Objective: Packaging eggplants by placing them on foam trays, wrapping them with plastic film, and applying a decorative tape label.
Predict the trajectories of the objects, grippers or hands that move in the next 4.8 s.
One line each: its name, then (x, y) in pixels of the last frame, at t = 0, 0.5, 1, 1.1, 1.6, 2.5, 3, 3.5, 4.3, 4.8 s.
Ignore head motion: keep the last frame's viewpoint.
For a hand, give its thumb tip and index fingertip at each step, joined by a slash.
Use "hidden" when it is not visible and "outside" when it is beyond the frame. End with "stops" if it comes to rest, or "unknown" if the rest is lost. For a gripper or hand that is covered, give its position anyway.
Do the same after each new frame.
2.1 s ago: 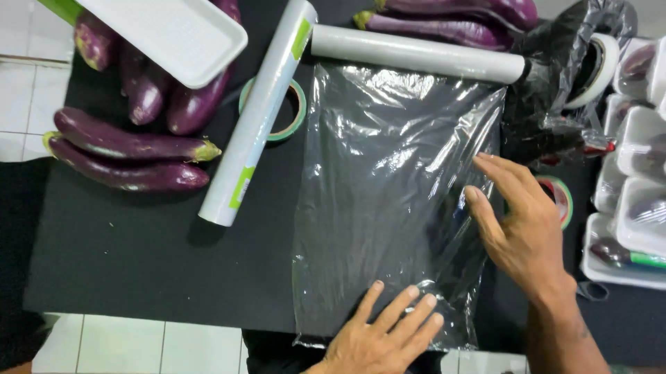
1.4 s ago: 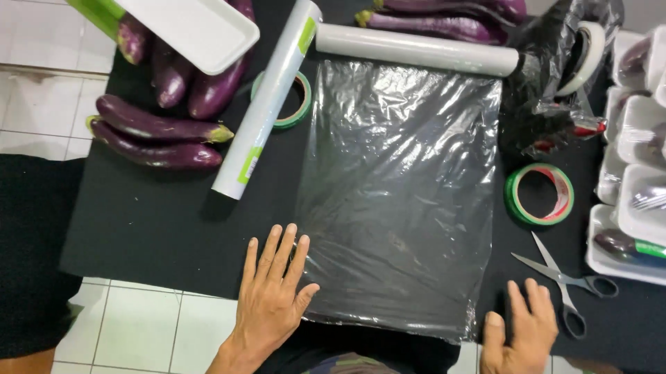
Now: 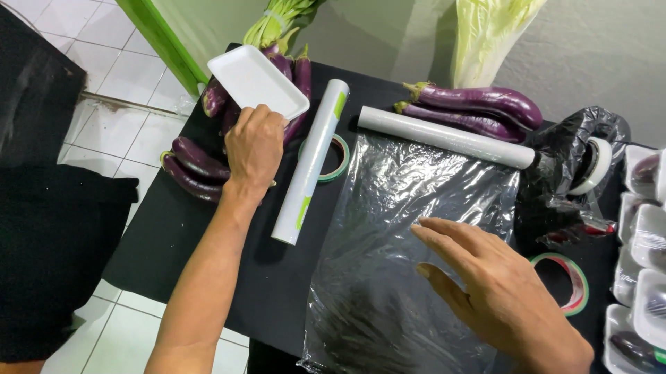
white foam tray: (258, 83) (251, 79) (396, 164) (398, 170) (394, 191) (351, 228) (377, 221) (387, 223) (376, 231) (373, 239)
curved purple eggplant: (194, 185) (194, 185) (194, 185) (194, 185) (204, 199) (369, 241) (386, 235) (392, 251) (387, 258) (381, 262)
left hand: (277, 117)/(274, 131) (258, 107)/(267, 120) (353, 255)/(351, 220) (256, 218)/(263, 187) (198, 198)/(205, 189) (352, 245)/(395, 228) (283, 197)/(294, 170) (314, 203)/(342, 191) (324, 228)/(344, 204) (321, 244)/(341, 212)
right hand: (424, 272)/(412, 228) (418, 265)/(408, 227) (437, 201)/(434, 177) (443, 200)/(441, 179) (441, 207)/(433, 198) (414, 218)/(388, 214) (442, 246)/(416, 188) (433, 277)/(422, 241) (463, 263)/(440, 213) (461, 250)/(437, 212)

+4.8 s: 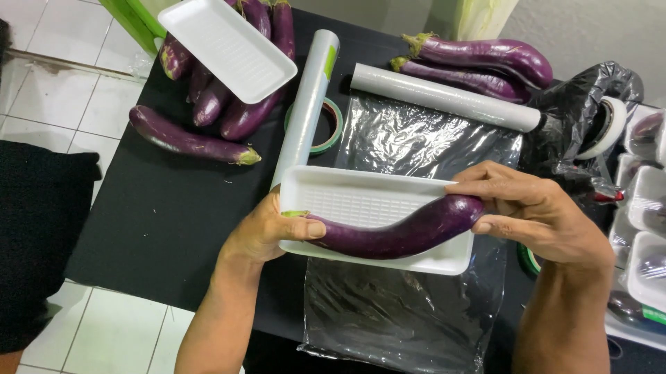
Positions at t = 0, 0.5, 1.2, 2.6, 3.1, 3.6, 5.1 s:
white foam tray: (377, 218) (387, 212) (172, 287) (407, 240) stops
curved purple eggplant: (385, 241) (393, 236) (197, 306) (408, 254) stops
clear plastic film sheet: (416, 260) (416, 260) (415, 226) (409, 226) (409, 232) (405, 234) (413, 232)
left hand: (322, 228)/(339, 189) (334, 236)/(328, 191) (138, 338)/(117, 291) (333, 247)/(330, 222) (326, 291)/(327, 286) (312, 293)/(310, 300) (405, 96)/(426, 80)
right hand: (476, 228)/(450, 187) (469, 223)/(453, 165) (342, 353)/(341, 356) (492, 336)/(501, 310) (472, 325)/(466, 328) (480, 332)/(473, 341) (516, 270)/(511, 257)

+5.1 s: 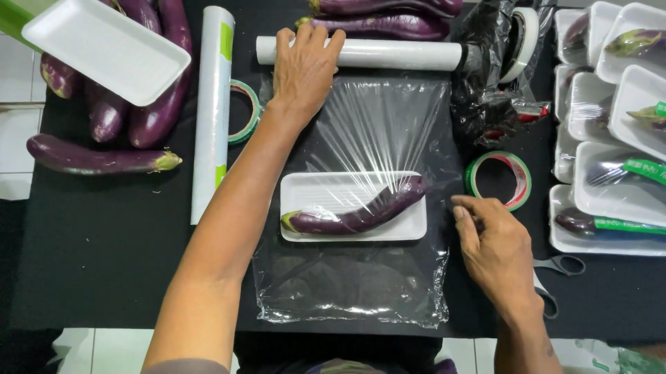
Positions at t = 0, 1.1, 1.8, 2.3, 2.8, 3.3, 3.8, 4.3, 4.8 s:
left hand: (323, 58)/(337, 36) (249, 196)/(248, 174) (255, 243)/(247, 213) (263, 263)/(245, 233) (251, 273)/(246, 249) (255, 231)/(241, 210) (260, 241)/(246, 215) (264, 290)/(246, 247) (257, 307)/(246, 266)
right hand: (458, 211)/(454, 200) (465, 168)/(460, 182) (442, 236)/(442, 242) (440, 245)/(438, 253) (456, 248)/(455, 257) (459, 213)/(449, 219) (451, 220)/(444, 226) (447, 268)/(448, 259) (456, 278)/(459, 273)

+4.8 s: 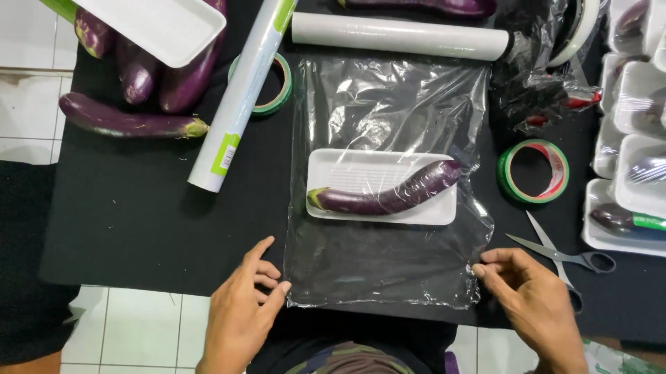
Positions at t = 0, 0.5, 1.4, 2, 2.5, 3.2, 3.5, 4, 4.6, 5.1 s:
white foam tray: (382, 187) (380, 186) (381, 176) (399, 134) (393, 128) (396, 134) (391, 178) (387, 197) stops
curved purple eggplant: (386, 201) (390, 200) (389, 178) hidden hidden (409, 128) (397, 179) (396, 208) (388, 207) (388, 207)
clear plastic film sheet: (387, 182) (387, 182) (388, 155) (393, 115) (397, 97) (402, 91) (399, 116) (392, 139) stops
left hand: (280, 280)/(270, 238) (355, 227)/(379, 188) (363, 199)/(385, 162) (359, 122)/(394, 90) (344, 143)/(400, 79) (378, 148)/(407, 119) (366, 192)/(383, 169) (354, 220)/(344, 178) (306, 153)/(300, 125) (303, 151)/(299, 124)
right hand: (481, 267)/(484, 262) (422, 230)/(425, 186) (438, 199)/(431, 154) (458, 122)/(443, 103) (442, 160)/(452, 84) (442, 159)/(449, 123) (447, 196)/(442, 162) (447, 241)/(466, 201) (483, 172)/(477, 173) (491, 152)/(476, 163)

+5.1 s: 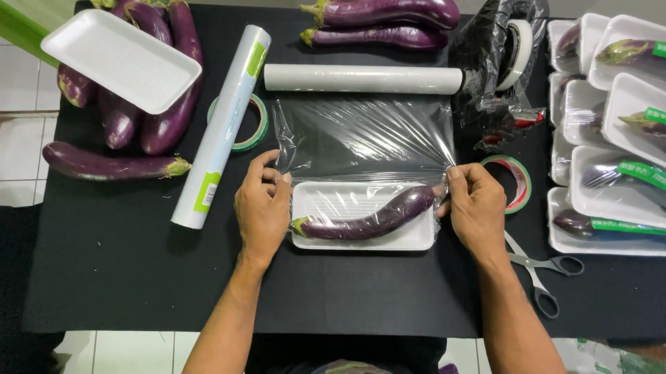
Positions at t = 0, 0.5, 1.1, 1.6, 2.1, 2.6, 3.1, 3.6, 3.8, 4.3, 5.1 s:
white foam tray: (363, 216) (363, 216) (357, 234) (362, 246) stops
curved purple eggplant: (367, 225) (367, 225) (363, 245) (367, 258) stops
plain roll of plastic film: (363, 79) (363, 79) (363, 79) (363, 79) (363, 79) (365, 89) (360, 94) stops
clear plastic film sheet: (364, 166) (361, 168) (356, 179) (360, 189) stops
gray-handled scissors: (532, 265) (532, 265) (532, 265) (532, 265) (532, 265) (548, 264) (567, 227) (537, 185) (528, 179) (506, 168) (476, 167)
left hand: (281, 180)/(276, 155) (293, 176)/(282, 152) (284, 189)/(266, 162) (289, 204)/(271, 176) (323, 173)/(333, 148) (378, 104)/(384, 72) (436, 177)/(440, 180) (432, 169)/(441, 183) (436, 168)/(442, 182) (440, 171)/(446, 183) (411, 157)/(438, 147)
right hand: (455, 169)/(444, 180) (437, 169)/(433, 177) (433, 186)/(436, 189) (441, 195)/(442, 199) (539, 291)/(549, 259) (561, 326)/(559, 273) (560, 286)/(542, 250) (510, 226)/(493, 211) (500, 221)/(480, 207) (492, 215)/(469, 210) (471, 212)/(446, 211)

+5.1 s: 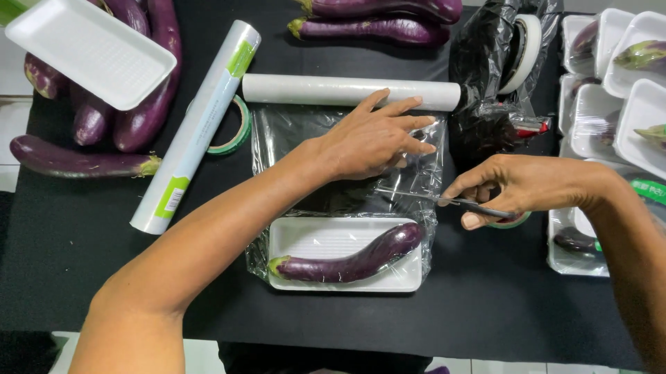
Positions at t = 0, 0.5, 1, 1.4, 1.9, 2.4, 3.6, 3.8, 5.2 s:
gray-handled scissors: (445, 201) (429, 200) (421, 197) (405, 194) (392, 194) (382, 194) (340, 188) (324, 185) (270, 186)
left hand: (404, 160)/(433, 151) (393, 151)/(418, 117) (394, 162)/(414, 120) (394, 161)/(415, 117) (394, 161)/(416, 116) (391, 138)/(412, 104) (324, 92)/(373, 76) (317, 91)/(370, 74) (312, 86)/(370, 74)
right hand: (461, 226)/(437, 221) (448, 224)/(428, 221) (443, 223)/(427, 222) (423, 218)/(408, 216) (411, 219)/(399, 215) (404, 221)/(388, 217) (369, 213)/(357, 210) (351, 208)/(347, 214) (278, 211)/(299, 194)

